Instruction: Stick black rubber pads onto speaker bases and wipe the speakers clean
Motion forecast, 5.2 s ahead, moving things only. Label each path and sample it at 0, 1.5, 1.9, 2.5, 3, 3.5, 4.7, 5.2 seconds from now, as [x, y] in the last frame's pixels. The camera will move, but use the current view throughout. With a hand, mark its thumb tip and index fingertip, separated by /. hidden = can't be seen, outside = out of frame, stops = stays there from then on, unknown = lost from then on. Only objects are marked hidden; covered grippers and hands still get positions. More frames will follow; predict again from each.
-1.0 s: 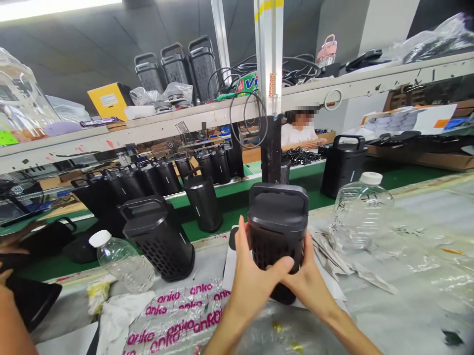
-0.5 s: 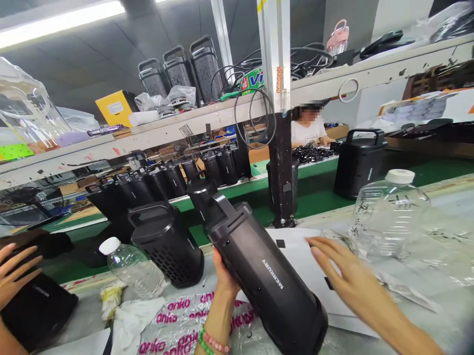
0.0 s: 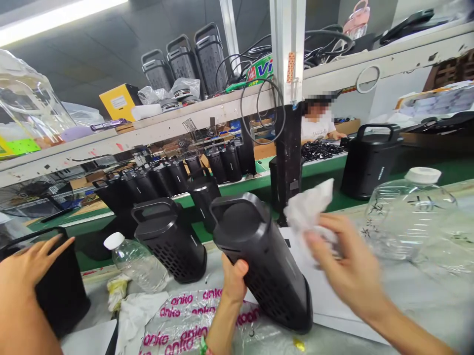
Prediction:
black speaker with handle: [263, 261] [269, 253] [246, 256] [229, 238] [212, 207] [203, 208] stops
black speaker with handle: [276, 183] [276, 183] [276, 183] [276, 183] [276, 183] [243, 191] [225, 247] [246, 320]
white wiping cloth: [310, 215] [338, 255] stops
left hand: [240, 260]/[240, 232] [283, 280]/[235, 223] [240, 246]/[228, 220] unknown
right hand: [307, 229]/[306, 222] [288, 288]/[277, 237] unknown

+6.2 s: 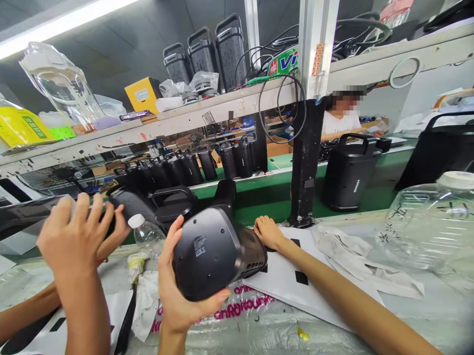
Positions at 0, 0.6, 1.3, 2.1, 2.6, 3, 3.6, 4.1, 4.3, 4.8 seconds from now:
black speaker with handle: [218, 252] [220, 262] [216, 260] [242, 258] [233, 265] [233, 265] [238, 263] [241, 257] [248, 254] [287, 265]
black rubber pad: [270, 240] [270, 240] [270, 240] [270, 240] [270, 240] [280, 238] [299, 243] [294, 230] [296, 235] [318, 176]
white backing sheet with black squares: [307, 278] [307, 278] [307, 278] [307, 278] [307, 278] [345, 292] [364, 310] [358, 306] [353, 303] outside
left hand: [228, 283]/[180, 230] [232, 299]/[187, 238] [227, 291]/[179, 241] [260, 302]/[210, 231] [237, 300]/[205, 241] [240, 295]/[207, 239] [253, 306]/[215, 240] [265, 293]/[217, 244] [291, 305]/[239, 248] [338, 344]/[268, 237]
right hand: [252, 229]/[256, 226] [254, 229]/[257, 225] [277, 238]/[268, 234] [271, 234]/[270, 230] [268, 239]/[268, 236] [281, 230]/[275, 232] [310, 243]/[308, 237] [292, 216]/[295, 216] [290, 224]/[291, 223] [328, 174]/[335, 175]

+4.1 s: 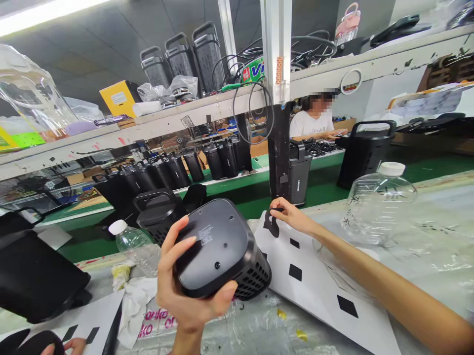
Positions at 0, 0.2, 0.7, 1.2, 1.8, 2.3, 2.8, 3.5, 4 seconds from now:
black speaker with handle: [222, 251] [228, 245] [262, 252] [287, 255] [291, 271] [298, 272] stops
black rubber pad: [272, 223] [274, 226] [282, 171] [370, 197] hidden [300, 280] [302, 285] [301, 282] [299, 281]
white backing sheet with black squares: [315, 278] [315, 278] [365, 345] stops
left hand: [234, 275]/[192, 238] [248, 278]/[208, 238] [291, 307]/[237, 228] [314, 299]/[257, 233] [329, 314]/[243, 231] [344, 329]/[242, 228] [345, 329]/[242, 230] [349, 333]/[241, 232] [348, 332]/[243, 234]
right hand: [270, 210]/[273, 210] [269, 217]/[271, 217] [293, 170]/[300, 171] [396, 202]/[386, 177] [356, 235]/[376, 220] [336, 245]/[348, 233] [336, 254]/[347, 242] [340, 254]/[346, 241] [341, 258]/[345, 244]

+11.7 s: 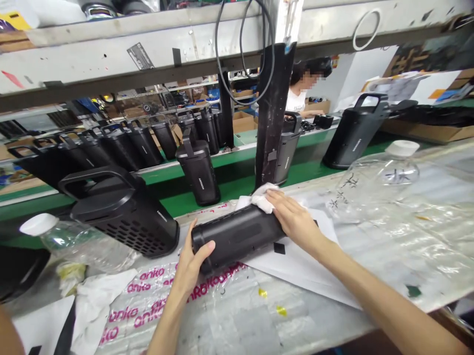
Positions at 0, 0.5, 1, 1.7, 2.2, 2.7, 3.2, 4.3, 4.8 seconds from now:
black speaker with handle: [241, 236] [236, 234] [241, 234] [256, 231] [260, 241] [264, 236] [254, 240] [256, 248] [246, 249]
white wiping cloth: [265, 198] [272, 207] [348, 253] [217, 237] [248, 224] [219, 233] [307, 208] [290, 212] [311, 233]
left hand: [210, 236]/[196, 218] [208, 234]/[199, 220] [209, 238]/[198, 221] [221, 278]/[202, 226] [225, 286]/[202, 231] [228, 277]/[208, 231] [222, 277]/[202, 231] [227, 286]/[199, 231] [220, 280]/[199, 231]
right hand: [284, 206]/[268, 194] [298, 230]/[273, 211] [352, 223]/[336, 222] [207, 263]/[199, 243] [242, 227]/[238, 214] [211, 255]/[207, 233] [307, 193]/[302, 202] [292, 206]/[286, 202] [306, 262]/[294, 236]

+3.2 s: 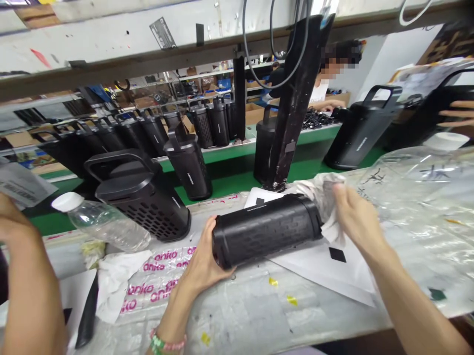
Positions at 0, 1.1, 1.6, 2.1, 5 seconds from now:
black speaker with handle: [267, 231] [268, 239] [260, 239] [265, 237] [111, 186]
black speaker with handle: [141, 197] [141, 197] [141, 197] [141, 197] [265, 230]
white wiping cloth: [324, 202] [306, 205] [329, 227] [375, 265] [331, 215]
left hand: [233, 264]/[215, 219] [238, 272]/[211, 219] [231, 267]/[211, 219] [233, 262]/[208, 216] [229, 265]/[205, 224]
right hand: [327, 187]/[318, 196] [309, 199]/[302, 195] [322, 255]/[311, 229] [399, 243]/[395, 269] [324, 208]/[318, 218]

